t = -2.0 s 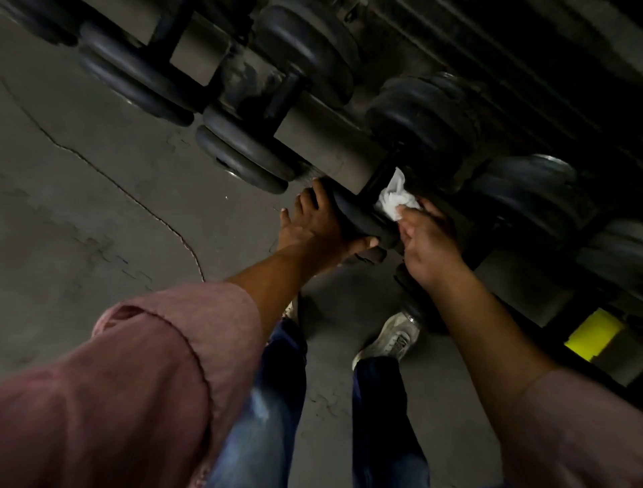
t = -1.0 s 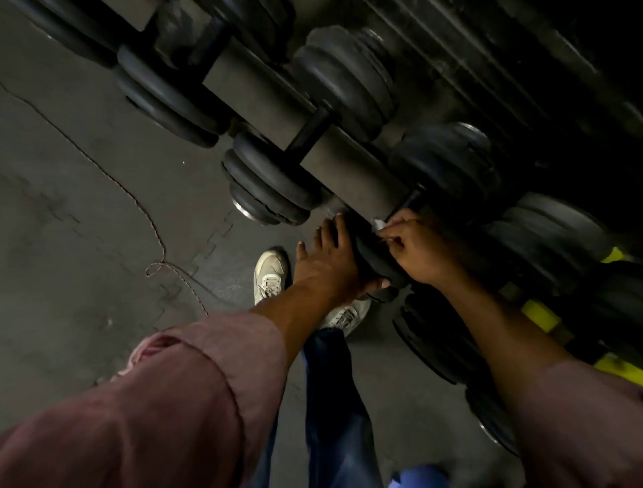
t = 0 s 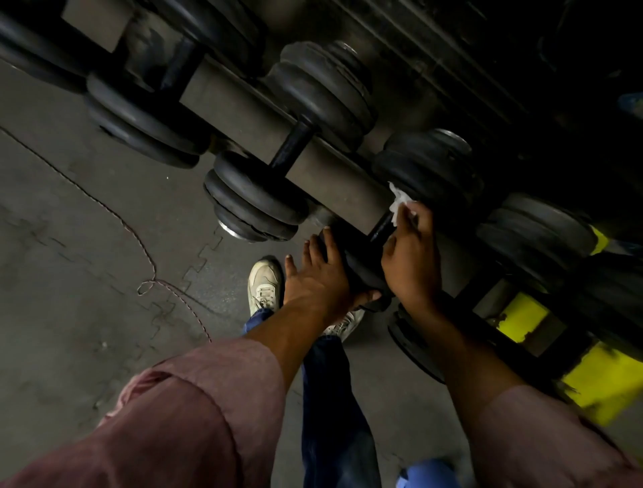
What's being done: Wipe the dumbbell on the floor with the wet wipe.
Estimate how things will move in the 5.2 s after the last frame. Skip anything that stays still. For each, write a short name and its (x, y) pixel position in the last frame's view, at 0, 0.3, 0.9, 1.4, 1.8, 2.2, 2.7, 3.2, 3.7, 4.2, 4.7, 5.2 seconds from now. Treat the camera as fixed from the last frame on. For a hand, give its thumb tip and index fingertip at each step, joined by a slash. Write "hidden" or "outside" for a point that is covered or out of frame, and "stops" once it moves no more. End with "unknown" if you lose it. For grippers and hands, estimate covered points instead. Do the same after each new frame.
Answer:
white wet wipe: (399, 201) (414, 215) (398, 234) (389, 247) (376, 219) (389, 247) (404, 220) (400, 190) (375, 193) (379, 188) (373, 211) (367, 237)
right hand: (392, 236)/(403, 203) (402, 226)/(411, 210) (396, 239)/(392, 236) (389, 255)/(382, 246) (386, 255)/(377, 227) (385, 252)/(386, 254) (398, 240)/(408, 211) (389, 232)/(392, 202) (379, 236)/(379, 215) (383, 237)/(381, 208) (376, 246)/(375, 247) (377, 247)/(360, 241)

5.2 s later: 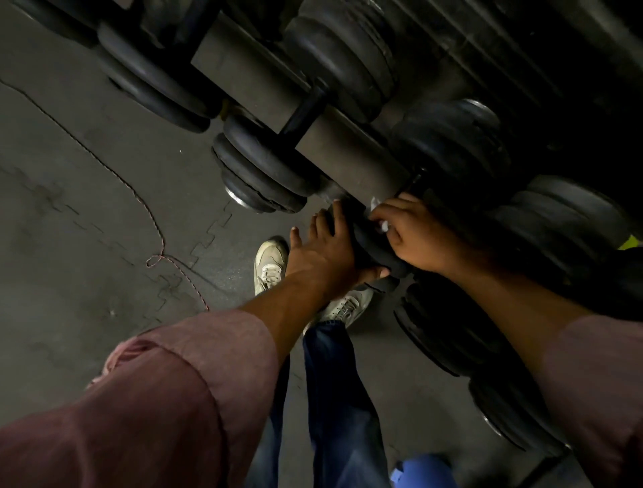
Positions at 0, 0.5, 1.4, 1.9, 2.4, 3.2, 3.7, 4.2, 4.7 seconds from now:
white wet wipe: (379, 212) (409, 217) (408, 223) (435, 246) (508, 285) (498, 269) (481, 282) (487, 274) (519, 260)
left hand: (387, 269)/(341, 196) (390, 270)/(340, 197) (388, 270)/(337, 196) (394, 277)/(355, 213) (488, 350)/(436, 277) (491, 353)/(441, 278) stops
right hand: (389, 223)/(372, 217) (401, 223)/(405, 215) (402, 225)/(407, 220) (441, 250)/(444, 243) (520, 291)/(514, 286) (496, 296)/(489, 284) (494, 304)/(480, 293) (494, 301)/(485, 283) (499, 291)/(511, 269)

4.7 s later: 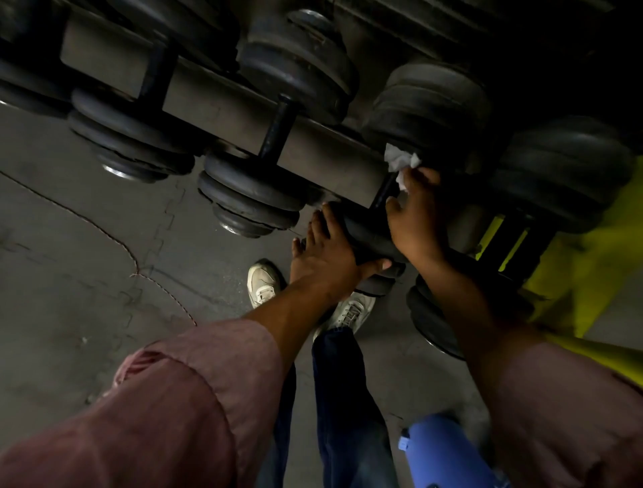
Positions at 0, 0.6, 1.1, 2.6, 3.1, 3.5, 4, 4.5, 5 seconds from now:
white wet wipe: (401, 161) (403, 206) (396, 203) (399, 205) (378, 166) (382, 156) (375, 178) (369, 200) (405, 201)
right hand: (391, 198)/(399, 174) (402, 215)/(400, 209) (396, 214)/(385, 199) (401, 206)/(390, 209) (394, 203)/(381, 168) (391, 199)/(380, 157) (381, 215)/(376, 209) (379, 214)/(364, 215) (398, 206)/(401, 190)

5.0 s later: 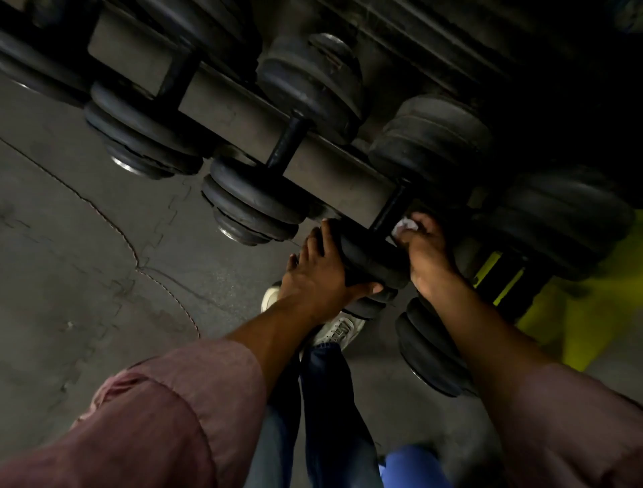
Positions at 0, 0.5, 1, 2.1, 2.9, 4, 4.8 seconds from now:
white wet wipe: (404, 227) (398, 230) (390, 238) (529, 294) (481, 298) (504, 257) (529, 276)
left hand: (382, 285)/(327, 214) (382, 285)/(327, 215) (381, 284)/(327, 217) (492, 349)/(451, 281) (508, 363)/(454, 285) stops
right hand: (396, 231)/(401, 216) (393, 239)/(381, 230) (387, 236)/(387, 242) (530, 302)/(528, 282) (487, 312)/(480, 313) (513, 280)/(511, 262) (509, 290)/(507, 285)

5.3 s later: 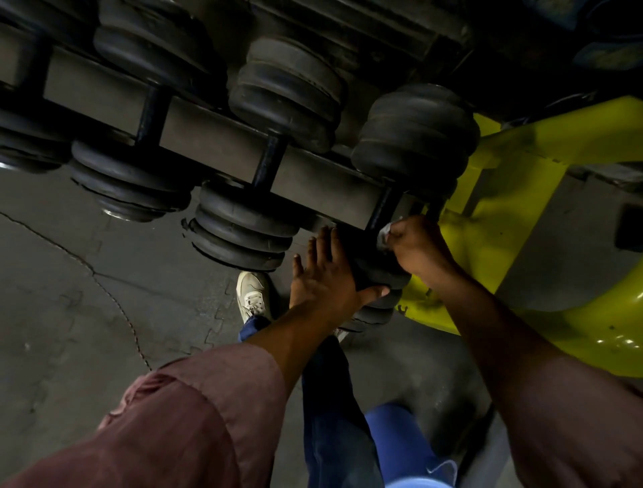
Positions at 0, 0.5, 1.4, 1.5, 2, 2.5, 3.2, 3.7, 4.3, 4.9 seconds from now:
white wet wipe: (385, 235) (389, 229) (369, 230) (367, 230) (356, 231) (371, 189) hidden hidden (379, 225) (382, 203)
right hand: (387, 237)/(383, 250) (380, 236)/(378, 239) (388, 246)/(383, 246) (390, 247)/(392, 252) (380, 242)/(367, 244) (394, 222)/(377, 190) (376, 218)/(374, 206) (368, 236)/(356, 236) (378, 232)/(381, 240) (393, 227)/(389, 206)

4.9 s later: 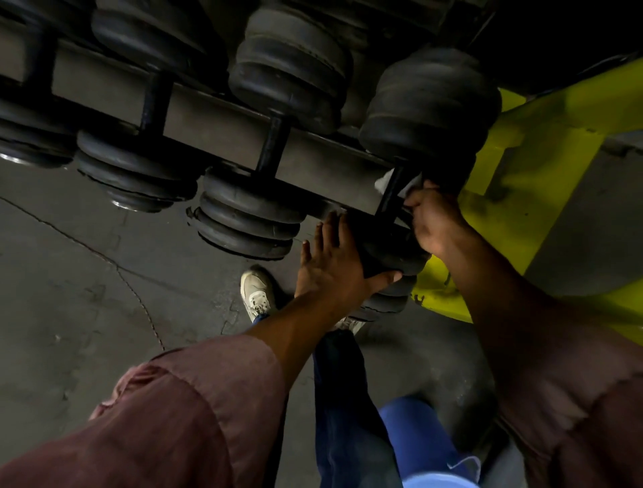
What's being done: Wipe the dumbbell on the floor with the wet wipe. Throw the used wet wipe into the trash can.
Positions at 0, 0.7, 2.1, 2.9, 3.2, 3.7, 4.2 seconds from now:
white wet wipe: (394, 184) (407, 226) hidden hidden hidden hidden hidden
left hand: (400, 271)/(342, 209) (384, 275)/(349, 210) unknown
right hand: (407, 209)/(402, 186) (396, 230)/(408, 244) unknown

